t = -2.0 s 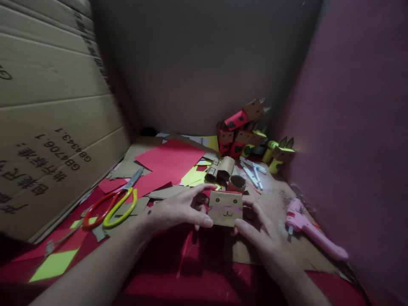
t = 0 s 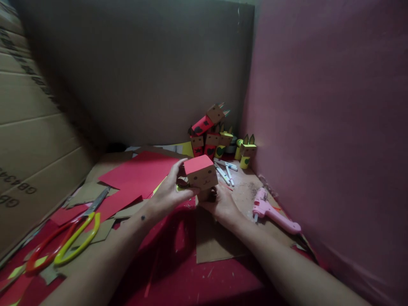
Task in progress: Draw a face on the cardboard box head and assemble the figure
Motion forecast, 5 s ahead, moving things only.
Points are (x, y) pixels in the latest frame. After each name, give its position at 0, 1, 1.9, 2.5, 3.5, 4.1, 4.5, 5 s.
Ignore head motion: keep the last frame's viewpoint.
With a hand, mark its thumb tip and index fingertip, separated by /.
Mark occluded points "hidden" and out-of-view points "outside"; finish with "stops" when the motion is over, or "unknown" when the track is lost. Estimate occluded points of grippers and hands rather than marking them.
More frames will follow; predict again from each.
cardboard box head with drawn face and red top: (201, 173) (202, 175) (203, 176) (203, 177) (204, 177) (204, 177) (204, 177) (184, 164)
left hand: (201, 186)/(192, 160) (204, 190)/(193, 163) (205, 193)/(195, 163) (207, 196)/(198, 164) (207, 195)/(200, 168) (206, 194)/(198, 167) (205, 192)/(196, 164) (176, 164)/(185, 165)

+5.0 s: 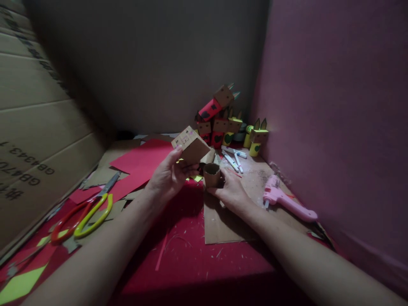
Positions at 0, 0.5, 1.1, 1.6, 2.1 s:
cardboard box head with drawn face and red top: (191, 146) (191, 162) (174, 178) stops
short brown cardboard tube: (212, 176) (217, 173) (220, 175) (220, 200) (217, 180)
pink hot glue gun: (286, 199) (286, 199) (286, 199) (286, 199) (275, 191)
left hand: (183, 146)/(192, 148) (179, 152)/(192, 167) (162, 177)/(162, 180) (235, 224)/(234, 202) (224, 199)/(218, 183)
right hand: (209, 188)/(209, 176) (210, 185)/(213, 174) (212, 188)/(217, 177) (221, 227)/(219, 198) (286, 203)/(278, 187)

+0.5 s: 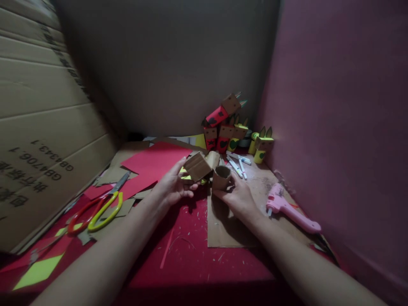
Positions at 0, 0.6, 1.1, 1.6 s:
cardboard box head with drawn face and red top: (198, 167) (181, 181) stops
short brown cardboard tube: (221, 178) (224, 180) (225, 205) (222, 185)
pink hot glue gun: (289, 210) (289, 210) (289, 210) (279, 200)
left hand: (187, 156)/(198, 171) (170, 179)/(169, 182) (238, 229)/(238, 207) (228, 204)/(223, 189)
right hand: (215, 190)/(218, 179) (216, 192)/(222, 182) (224, 231)/(223, 203) (290, 212)/(281, 195)

